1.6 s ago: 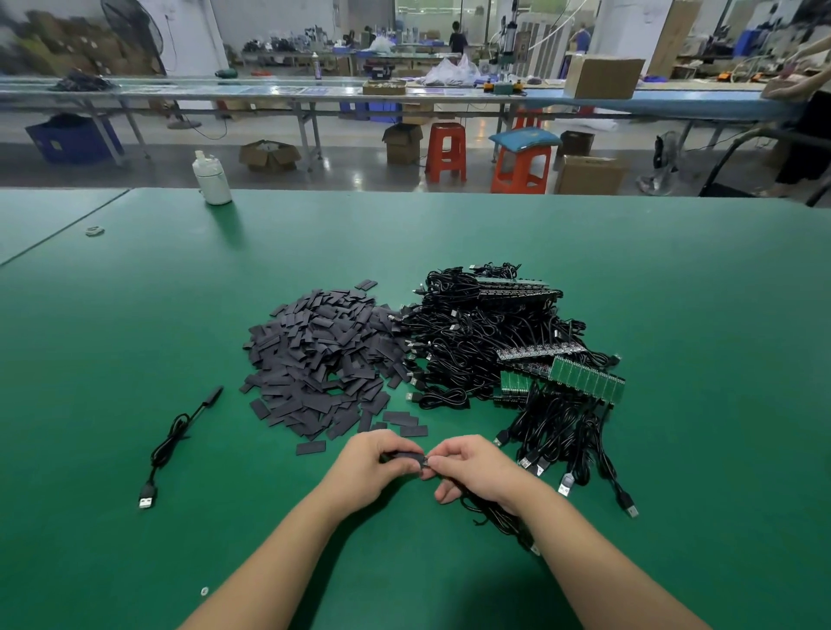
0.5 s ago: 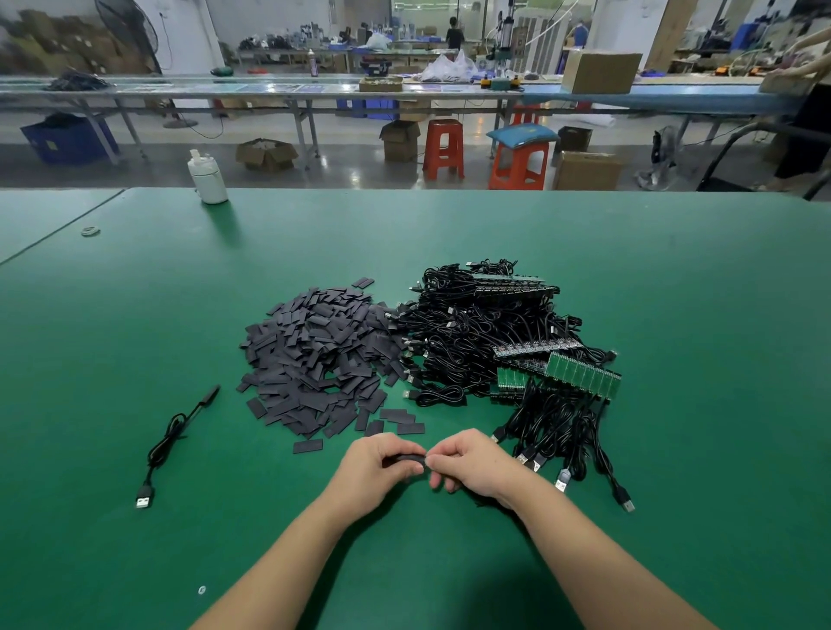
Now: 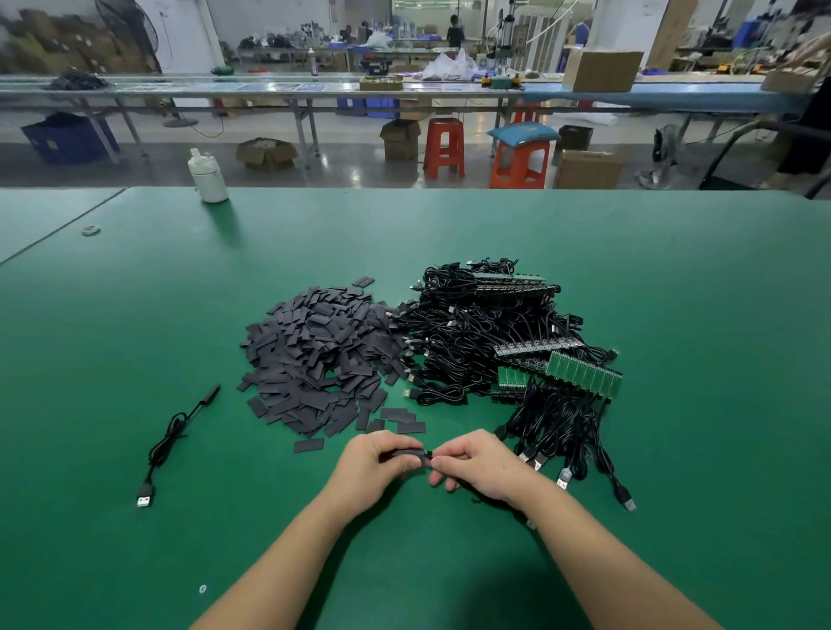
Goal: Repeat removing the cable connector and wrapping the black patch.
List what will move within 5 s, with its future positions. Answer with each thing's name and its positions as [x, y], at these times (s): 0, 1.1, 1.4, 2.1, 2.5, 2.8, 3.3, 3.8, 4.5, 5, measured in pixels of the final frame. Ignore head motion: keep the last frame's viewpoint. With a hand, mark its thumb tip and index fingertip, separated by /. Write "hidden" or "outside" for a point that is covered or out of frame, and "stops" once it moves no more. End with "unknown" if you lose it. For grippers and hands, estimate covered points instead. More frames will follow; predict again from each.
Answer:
black USB cable with small circuit board: [496, 503] [476, 502] [476, 503] [422, 510] [258, 492] [206, 447] hidden hidden [173, 433] [173, 433]
flat black sleeve patch: [410, 455] [419, 456] [421, 453] [398, 444] [334, 426] [291, 414] [229, 397] [219, 384] stops
coiled black USB cable: [439, 395] [439, 395] [439, 395] [439, 395] [439, 395] [439, 395] [439, 395] [439, 395] [451, 395] [456, 396]
left hand: [417, 462]/[423, 448] [424, 455]/[420, 443] [421, 451]/[420, 437] [394, 429]/[395, 430] [279, 404]/[278, 406] [222, 375]/[227, 375] [222, 428]/[214, 427] [206, 413]/[200, 404] [442, 401]/[451, 378] [462, 416]/[473, 404]
right hand: [431, 462]/[425, 473] [433, 455]/[432, 476] [432, 454]/[434, 476] [408, 456]/[406, 475] [440, 443]/[437, 453] [436, 446]/[440, 460] [441, 447]/[439, 458] [440, 451]/[437, 459] [450, 440]/[444, 447] [562, 368]/[564, 357]

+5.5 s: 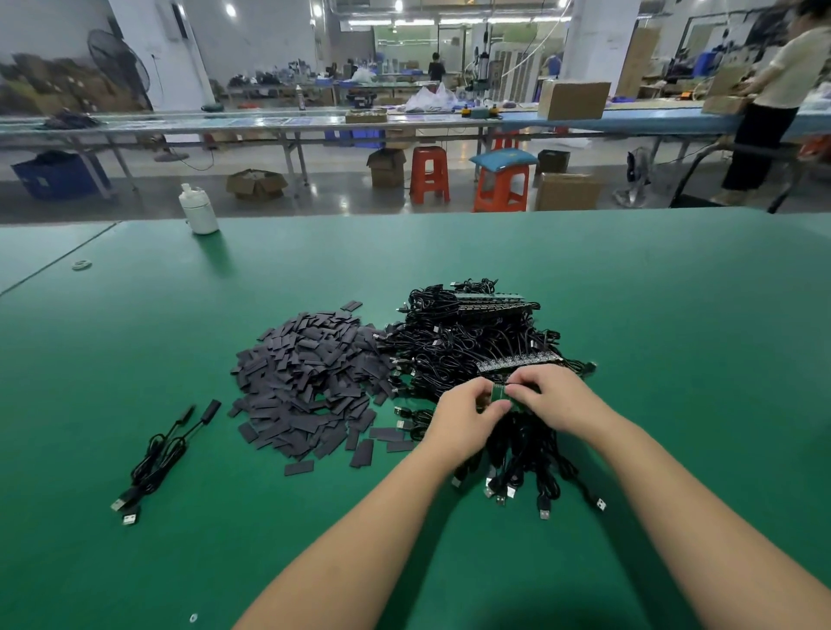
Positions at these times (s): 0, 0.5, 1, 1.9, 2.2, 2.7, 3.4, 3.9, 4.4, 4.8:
black USB cable with small circuit board: [478, 457] [480, 456] [468, 439] [484, 493] [471, 514] stops
flat black sleeve patch: [362, 453] [362, 453] [362, 453] [362, 453] [362, 453] [362, 449] [403, 461] [394, 461] [384, 459] [388, 467]
green circuit board strip with attached black cables: [517, 394] [506, 390] [514, 394] [556, 389] stops
left hand: [508, 399]/[499, 404] [493, 391]/[484, 405] [480, 385]/[467, 398] [418, 428]/[422, 427] [359, 455]/[355, 444] [371, 458]/[370, 428] [399, 456]/[402, 452] [403, 464]/[412, 460] [392, 460]/[396, 450] [384, 469]/[392, 462]
right hand: [506, 387]/[507, 396] [493, 381]/[499, 395] [504, 378]/[508, 389] [434, 434]/[428, 454] [428, 449]/[421, 470] [421, 462]/[416, 476] [418, 467]/[416, 473] [420, 465]/[412, 467] [417, 471]/[412, 470] [415, 477]/[410, 484]

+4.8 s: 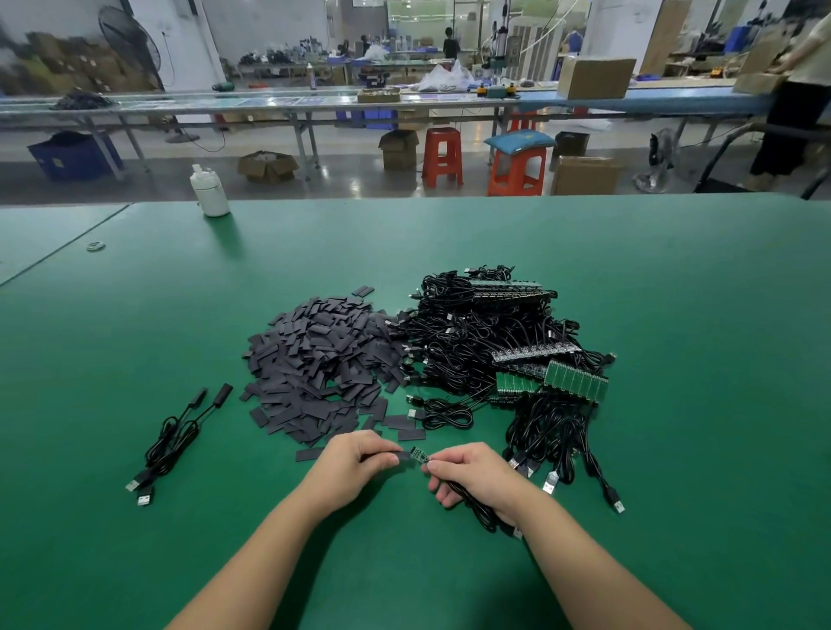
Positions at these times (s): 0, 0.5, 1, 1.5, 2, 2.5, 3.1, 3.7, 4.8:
black USB cable with small circuit board: [482, 510] [487, 513] [488, 513] [487, 513] [487, 513] [488, 514] [487, 515] [471, 497] [478, 496]
flat black sleeve patch: [400, 456] [402, 459] [405, 465] [400, 468] [401, 466] [401, 468] [410, 476] [416, 457] [411, 460]
left hand: [396, 458]/[404, 451] [399, 460]/[405, 447] [399, 464]/[408, 452] [406, 469]/[408, 459] [406, 469]/[412, 453] [406, 467]/[410, 453] [419, 479]/[426, 470] [415, 457]/[420, 450] [425, 469]/[429, 459]
right hand: [427, 467]/[421, 474] [425, 477]/[423, 487] [426, 478]/[424, 490] [425, 479]/[424, 491] [427, 478]/[424, 490] [425, 480]/[424, 493] [423, 480]/[422, 492] [424, 458]/[422, 473] [423, 463]/[427, 478]

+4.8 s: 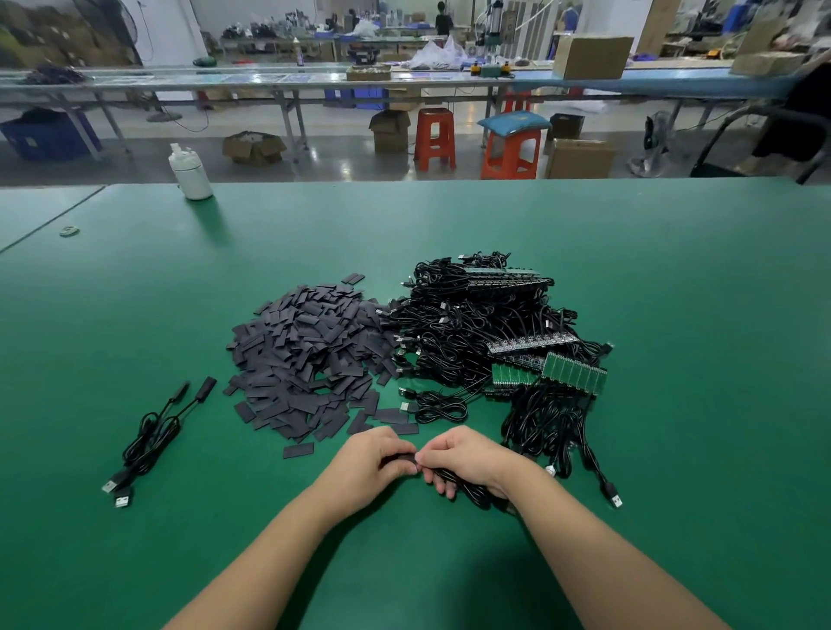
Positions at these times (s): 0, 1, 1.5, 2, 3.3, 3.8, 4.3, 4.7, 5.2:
black USB cable with small circuit board: [473, 492] [467, 494] [465, 494] [462, 494] [267, 484] hidden hidden hidden [180, 430]
flat black sleeve patch: [404, 457] [407, 457] [410, 456] [412, 449] [291, 423] [247, 407] [211, 394] [204, 380] [204, 382]
left hand: [418, 465]/[422, 454] [411, 457]/[410, 447] [415, 457]/[411, 446] [413, 451]/[410, 419] [292, 421]/[299, 428] [201, 405]/[204, 391] [206, 439]/[205, 420] [213, 417]/[209, 385] [474, 412]/[489, 397]
right hand: [416, 459]/[420, 475] [415, 463]/[414, 473] [418, 459]/[416, 473] [421, 455]/[416, 465] [426, 431]/[420, 435] [428, 432]/[422, 433] [430, 434]/[423, 433] [430, 435]/[423, 435] [488, 386]/[491, 416]

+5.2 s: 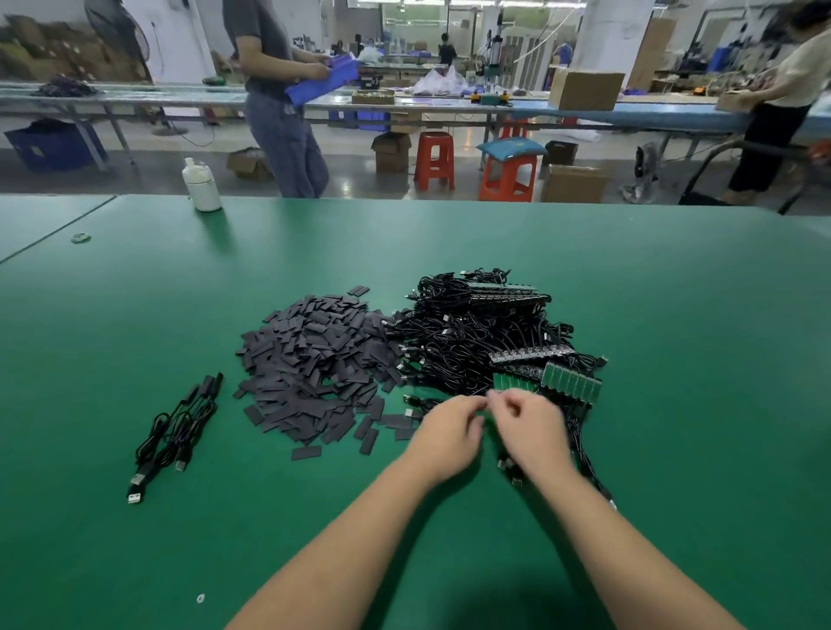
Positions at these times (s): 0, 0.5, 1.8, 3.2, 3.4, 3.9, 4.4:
black USB cable with small circuit board: hidden hidden [498, 434] [453, 473] [448, 480] [452, 493] [450, 493]
green circuit board strip with attached black cables: [570, 383] [547, 384] [517, 373] [553, 376] stops
left hand: [477, 417]/[491, 404] [535, 392]/[527, 383] [497, 378]/[496, 399] [411, 431]/[408, 428] [390, 431]/[394, 424] [343, 430]/[341, 424] [312, 446]/[295, 450]
right hand: [491, 393]/[493, 421] [542, 374]/[539, 375] [504, 365]/[517, 385] [407, 427]/[406, 437] [394, 439]/[398, 447] [396, 444]/[392, 456] [397, 442]/[392, 456]

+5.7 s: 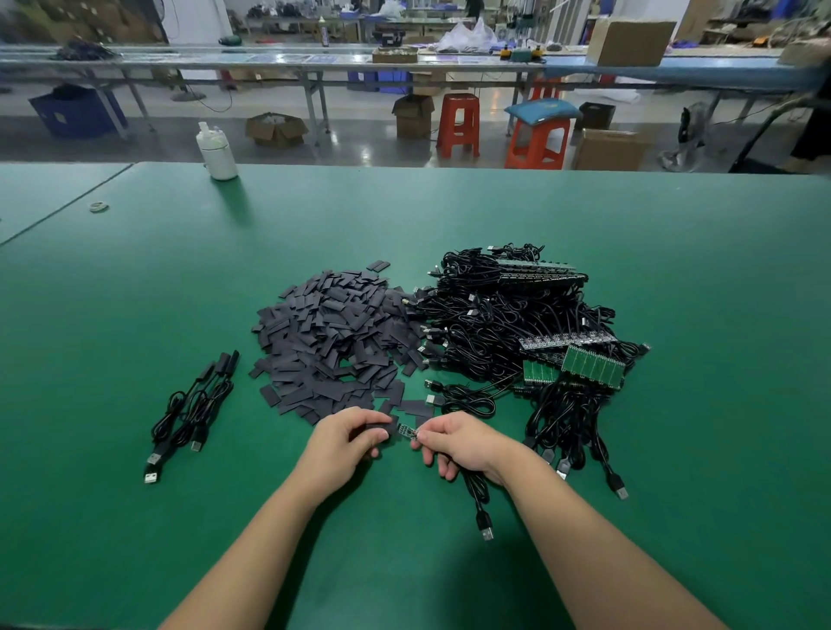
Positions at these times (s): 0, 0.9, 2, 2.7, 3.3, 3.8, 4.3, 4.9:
flat black sleeve patch: [382, 427] [387, 430] [401, 442] [398, 434] [408, 436] [411, 436] stops
left hand: [385, 433]/[392, 422] [388, 435]/[397, 423] [408, 440]/[411, 425] [405, 435]/[409, 424] [411, 435]/[415, 425] [412, 435]/[414, 429] [413, 435]/[417, 427] [415, 430]/[420, 423]

